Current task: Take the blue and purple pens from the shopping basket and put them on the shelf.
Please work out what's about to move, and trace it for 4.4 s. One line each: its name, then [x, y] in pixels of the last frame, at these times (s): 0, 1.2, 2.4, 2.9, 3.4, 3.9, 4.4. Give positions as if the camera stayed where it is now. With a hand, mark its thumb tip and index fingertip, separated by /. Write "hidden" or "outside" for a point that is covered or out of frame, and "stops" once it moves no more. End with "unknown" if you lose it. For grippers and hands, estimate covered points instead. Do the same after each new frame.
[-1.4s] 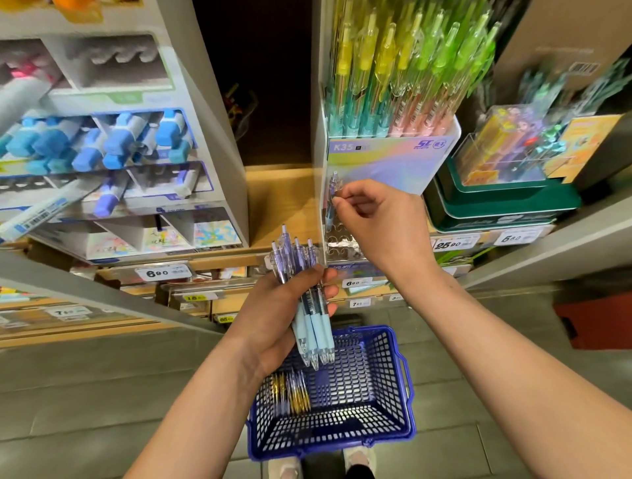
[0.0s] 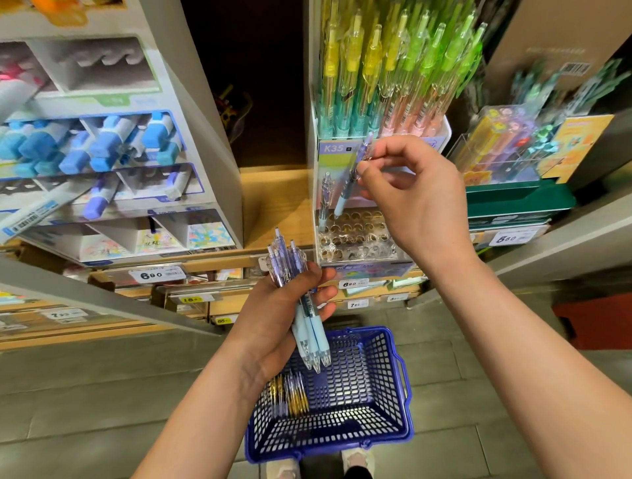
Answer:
blue and purple pen: [353, 176] [337, 199] hidden hidden hidden hidden hidden
blue and purple pen: hidden [324, 277] [331, 210] hidden hidden hidden hidden
blue and purple pen: hidden hidden hidden [312, 307] [349, 220] [350, 193] [338, 215]
left hand: [320, 270]/[322, 269] [319, 262]/[333, 257] [308, 271]/[312, 270] [324, 284]/[329, 269] [320, 274]/[325, 271] [313, 273]/[322, 272] [311, 274]/[321, 271]
right hand: [362, 166]/[367, 158] [326, 237]/[322, 237] [333, 207]/[335, 198] [304, 264]/[312, 266] [371, 188]/[368, 189] [366, 178]/[370, 164] [343, 214]/[349, 208]

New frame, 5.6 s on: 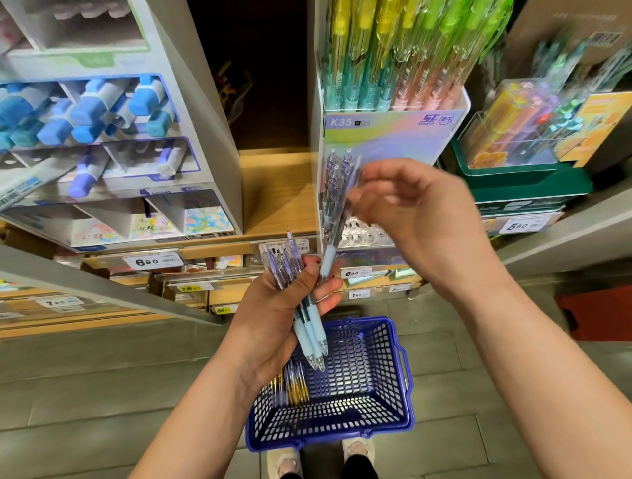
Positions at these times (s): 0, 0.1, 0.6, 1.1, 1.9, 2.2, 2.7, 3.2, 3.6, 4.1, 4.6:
bunch of blue and purple pens: [300, 303] [301, 304] [305, 304] [301, 309] [306, 317] [309, 317] [308, 317] [306, 315] hidden hidden hidden
blue and purple pen: [339, 219] [357, 190] [341, 200] hidden hidden hidden hidden hidden hidden hidden hidden
blue and purple pen: hidden hidden hidden [322, 292] [386, 186] [359, 187] [346, 212] hidden hidden hidden hidden
blue and purple pen: hidden hidden hidden hidden hidden hidden hidden [320, 301] [349, 226] [341, 219] hidden
blue and purple pen: hidden hidden hidden hidden hidden hidden hidden hidden [297, 316] [298, 319] [311, 307]
left hand: [314, 268]/[326, 262] [312, 266]/[327, 262] [305, 265]/[325, 262] [328, 278]/[336, 267] [319, 267]/[344, 269] [313, 270]/[338, 267] [317, 267]/[324, 268] [338, 291]/[335, 270] [312, 275]/[324, 269] [310, 274]/[326, 276] [316, 279]/[332, 267]
right hand: [354, 196]/[362, 179] [368, 174]/[381, 156] [341, 194]/[349, 177] [319, 235]/[334, 242] [407, 169]/[407, 167] [373, 174]/[375, 165] [351, 210]/[359, 203] [314, 262]/[331, 271] [373, 196]/[370, 185] [356, 208]/[367, 191] [336, 240]/[347, 240]

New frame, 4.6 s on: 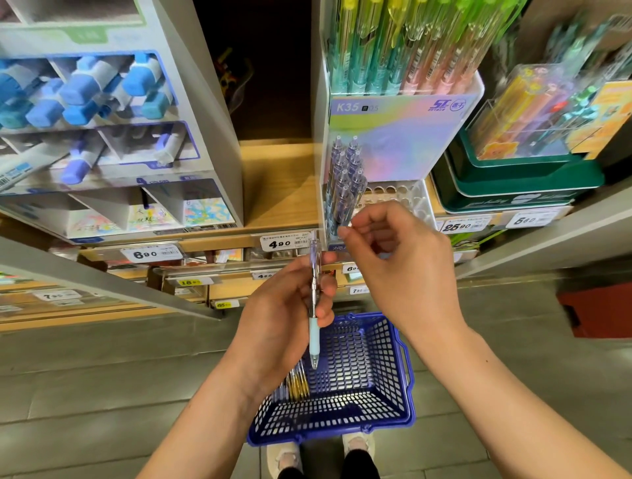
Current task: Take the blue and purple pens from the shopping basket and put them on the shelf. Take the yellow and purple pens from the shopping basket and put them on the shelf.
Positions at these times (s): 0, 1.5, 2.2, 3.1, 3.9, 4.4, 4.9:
blue and purple pen: [314, 301] [356, 213] hidden hidden hidden hidden hidden
yellow and purple pen: hidden hidden hidden [302, 377] [306, 375] [289, 373] [284, 376]
left hand: [319, 272]/[336, 260] [319, 273]/[333, 273] [291, 351]/[297, 350] [288, 376]/[289, 377] [286, 372]/[290, 372] [291, 371]/[289, 365] [288, 370]/[286, 362]
right hand: [341, 231]/[352, 231] [363, 224]/[367, 212] [335, 350]/[331, 343] [304, 374]/[306, 367] [299, 363]/[303, 358] [289, 358]/[288, 357] [299, 370]/[298, 354]

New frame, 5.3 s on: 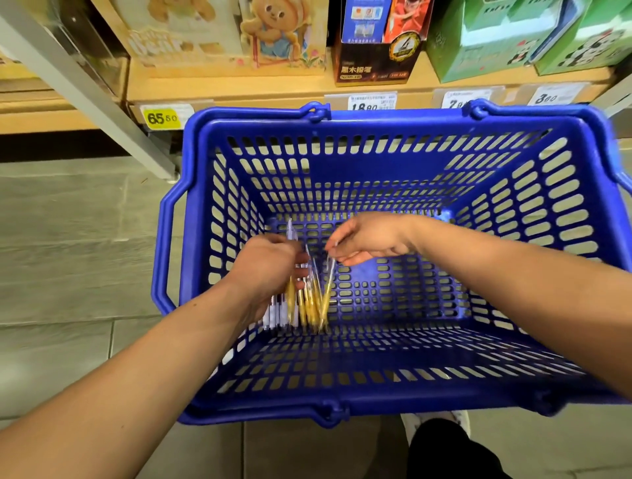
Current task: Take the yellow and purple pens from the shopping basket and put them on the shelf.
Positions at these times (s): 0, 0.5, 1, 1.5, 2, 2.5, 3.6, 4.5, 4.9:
bunch of yellow and purple pens: [310, 294] [283, 272] [273, 278] [270, 279] [276, 279] [274, 282] [277, 280] stops
yellow and purple pen: [328, 288] [294, 256] hidden hidden hidden hidden hidden hidden hidden
yellow and purple pen: hidden hidden hidden hidden hidden [319, 296] [288, 267] hidden hidden
yellow and purple pen: hidden hidden hidden hidden hidden hidden hidden [323, 273] [291, 267]
left hand: [298, 242]/[300, 244] [309, 241]/[312, 245] [293, 247]/[299, 246] [289, 245]/[289, 243] [299, 246]/[303, 257] [297, 254]/[296, 262] [296, 249]/[303, 255] [299, 244]/[300, 249] [291, 238]/[300, 242]
right hand: [331, 255]/[325, 250] [306, 220]/[298, 227] [300, 270]/[312, 267] [296, 242]/[299, 241] [306, 246]/[307, 243] [305, 260]/[307, 258] [294, 227]/[294, 234] [305, 237]/[310, 229] [282, 214]/[278, 219]

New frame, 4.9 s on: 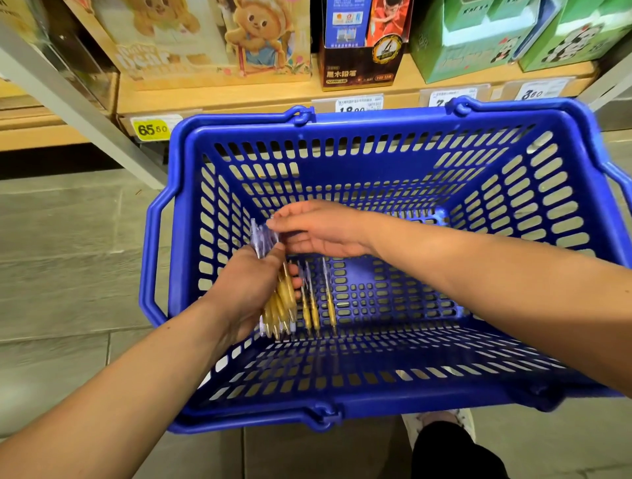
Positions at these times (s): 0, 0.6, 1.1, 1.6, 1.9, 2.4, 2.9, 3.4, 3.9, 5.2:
bunch of yellow and purple pens: [274, 281] [268, 279] [264, 277] [264, 275] [263, 274] [262, 276] [264, 275] [265, 267] [277, 258] hidden
yellow and purple pen: [329, 294] [327, 293] [300, 275] hidden hidden hidden hidden hidden hidden hidden
yellow and purple pen: [312, 297] [312, 297] [312, 297] [312, 297] [312, 297] [310, 284] [273, 264] hidden hidden hidden
yellow and purple pen: [304, 298] [304, 298] [304, 298] [304, 298] [304, 298] [304, 298] [304, 298] [306, 297] [318, 280] hidden
left hand: [281, 242]/[291, 246] [283, 242]/[283, 253] [291, 240]/[279, 250] [291, 245]/[275, 252] [287, 247]/[279, 250] [287, 254]/[288, 259] [294, 253]/[296, 267] [287, 245]/[290, 260] [310, 239]/[308, 251] unknown
right hand: [273, 219]/[269, 224] [317, 271]/[317, 249] [287, 240]/[283, 242] [304, 250]/[304, 251] [312, 265]/[311, 261] [304, 257]/[304, 252] [271, 211]/[267, 222] [300, 279]/[314, 274] [300, 257]/[306, 251] unknown

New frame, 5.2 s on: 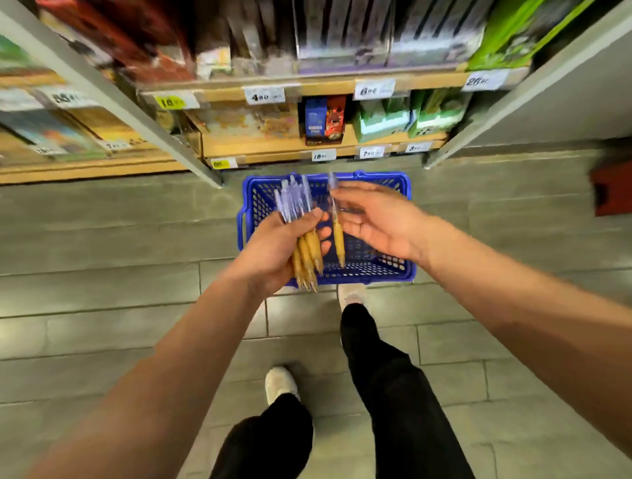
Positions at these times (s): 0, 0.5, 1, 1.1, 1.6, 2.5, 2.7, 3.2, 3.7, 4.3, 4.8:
bunch of yellow and purple pens: [300, 233] [94, 296] hidden hidden hidden outside outside outside outside outside outside
yellow and purple pen: [337, 220] hidden hidden hidden hidden outside outside outside outside stops
left hand: [319, 215]/[324, 215] [178, 157]/[206, 158] unknown
right hand: [331, 193]/[329, 187] [322, 14]/outside unknown

